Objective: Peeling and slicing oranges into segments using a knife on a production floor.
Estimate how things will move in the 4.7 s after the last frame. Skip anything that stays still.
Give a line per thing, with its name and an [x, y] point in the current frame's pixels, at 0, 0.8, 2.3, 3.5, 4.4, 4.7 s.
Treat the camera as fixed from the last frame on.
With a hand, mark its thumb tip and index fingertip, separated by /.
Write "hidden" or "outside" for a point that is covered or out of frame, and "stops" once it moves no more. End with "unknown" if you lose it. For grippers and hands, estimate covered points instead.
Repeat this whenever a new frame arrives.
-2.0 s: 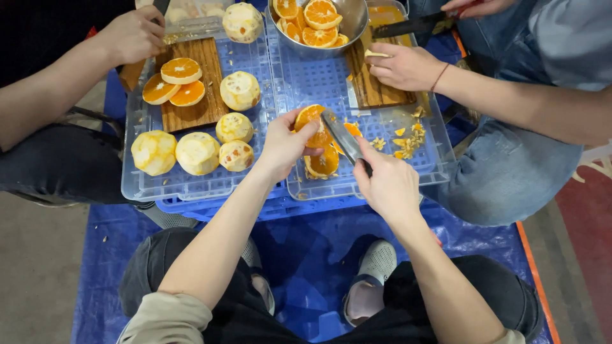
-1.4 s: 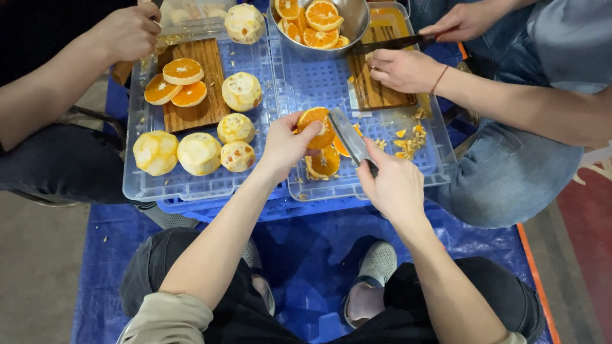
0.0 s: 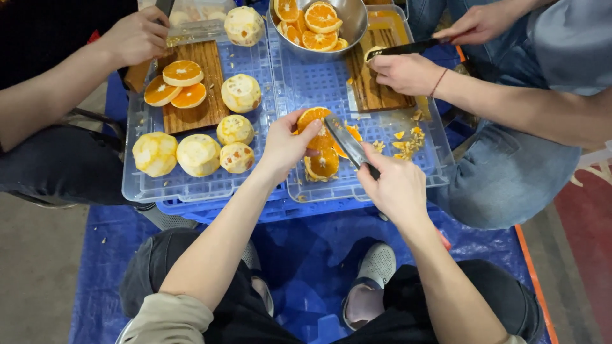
red-handled knife: [370, 169] [360, 160] [372, 168] [372, 167] [365, 181] [370, 169]

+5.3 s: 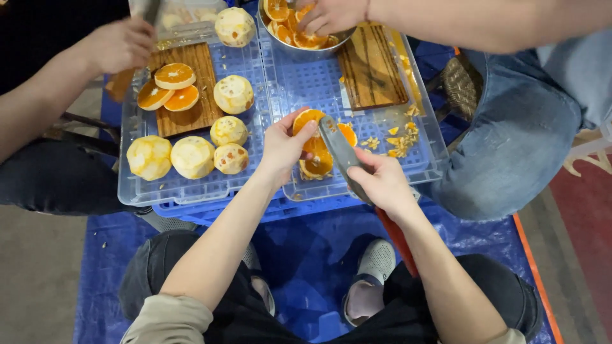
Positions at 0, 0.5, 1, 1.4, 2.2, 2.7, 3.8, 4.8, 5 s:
red-handled knife: [359, 182] [359, 181] [368, 170] [367, 160] [368, 166] [365, 166] [361, 176] [359, 178] [356, 181]
left hand: [314, 122]/[306, 110] [314, 121]/[309, 117] [310, 117]/[306, 117] [314, 118]/[310, 114] [308, 115]/[308, 112] [315, 119]/[310, 115] [319, 123]/[313, 122] stops
right hand: [348, 171]/[346, 150] [349, 170]/[347, 150] [358, 160]/[362, 143] [363, 154]/[368, 133] [364, 161]/[362, 140] [364, 161]/[361, 140] [353, 170]/[351, 152] stops

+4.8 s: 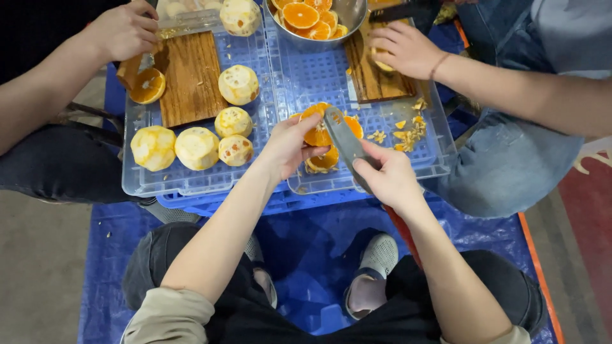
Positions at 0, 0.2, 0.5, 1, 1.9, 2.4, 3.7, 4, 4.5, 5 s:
red-handled knife: [362, 172] [359, 175] [358, 172] [368, 161] [372, 162] [369, 165] [356, 177] [362, 165] [373, 161] [375, 159]
right hand: [353, 164]/[352, 143] [353, 163]/[350, 146] [352, 160]/[350, 144] [363, 157]/[361, 135] [366, 158]/[369, 136] [364, 162]/[363, 140] [349, 162]/[347, 147] [357, 158]/[357, 139] [372, 155]/[372, 133] [369, 155]/[373, 134]

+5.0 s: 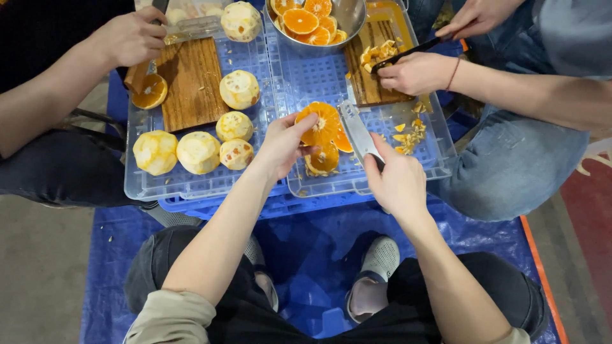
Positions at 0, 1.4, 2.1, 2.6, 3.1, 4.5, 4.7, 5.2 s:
red-handled knife: [375, 161] [372, 163] [375, 164] [370, 165] [378, 158] [367, 166] [366, 167] [359, 180]
right hand: [369, 157]/[373, 136] [365, 158]/[369, 136] [369, 159]/[374, 138] [364, 161]/[365, 139] [367, 153]/[376, 133] [365, 164]/[366, 141] [366, 163]/[364, 141] [348, 164]/[350, 147]

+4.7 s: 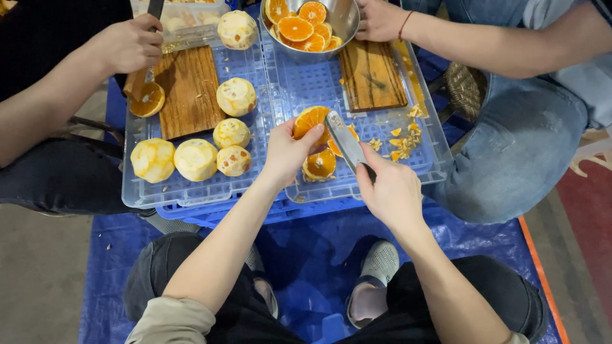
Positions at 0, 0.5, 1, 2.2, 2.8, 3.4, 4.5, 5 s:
red-handled knife: [364, 170] [358, 183] [373, 168] [368, 170] [369, 172] [361, 184] [361, 184] [356, 186]
right hand: [364, 166]/[362, 144] [346, 168]/[348, 151] [367, 166]/[367, 144] [363, 168]/[362, 148] [364, 170]/[364, 150] [353, 171]/[353, 154] [353, 173]/[350, 156] [349, 170]/[347, 159]

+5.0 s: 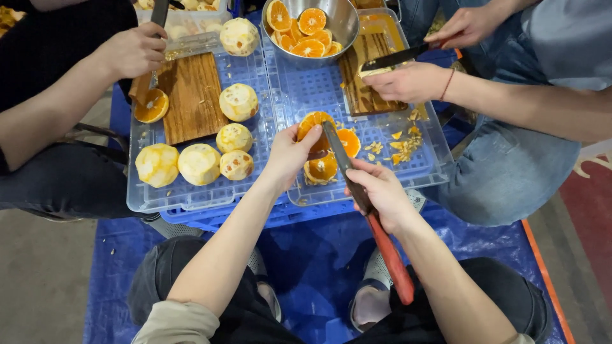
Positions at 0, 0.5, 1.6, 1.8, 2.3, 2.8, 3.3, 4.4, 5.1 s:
red-handled knife: [356, 187] [362, 181] [371, 172] [367, 172] [367, 172] [366, 171] [362, 178] [357, 184] [372, 168]
left hand: [321, 126]/[316, 126] [316, 124]/[312, 123] [306, 114]/[309, 116] [309, 114]/[313, 118] [312, 113]/[315, 115] [321, 127]/[317, 118] [323, 126]/[317, 122] stops
right hand: [348, 171]/[346, 161] [356, 166]/[361, 153] [366, 165]/[368, 145] [360, 167]/[362, 146] [362, 168]/[361, 148] [365, 169]/[363, 148] [357, 173]/[357, 154] [351, 168]/[348, 155] [369, 162]/[374, 143]

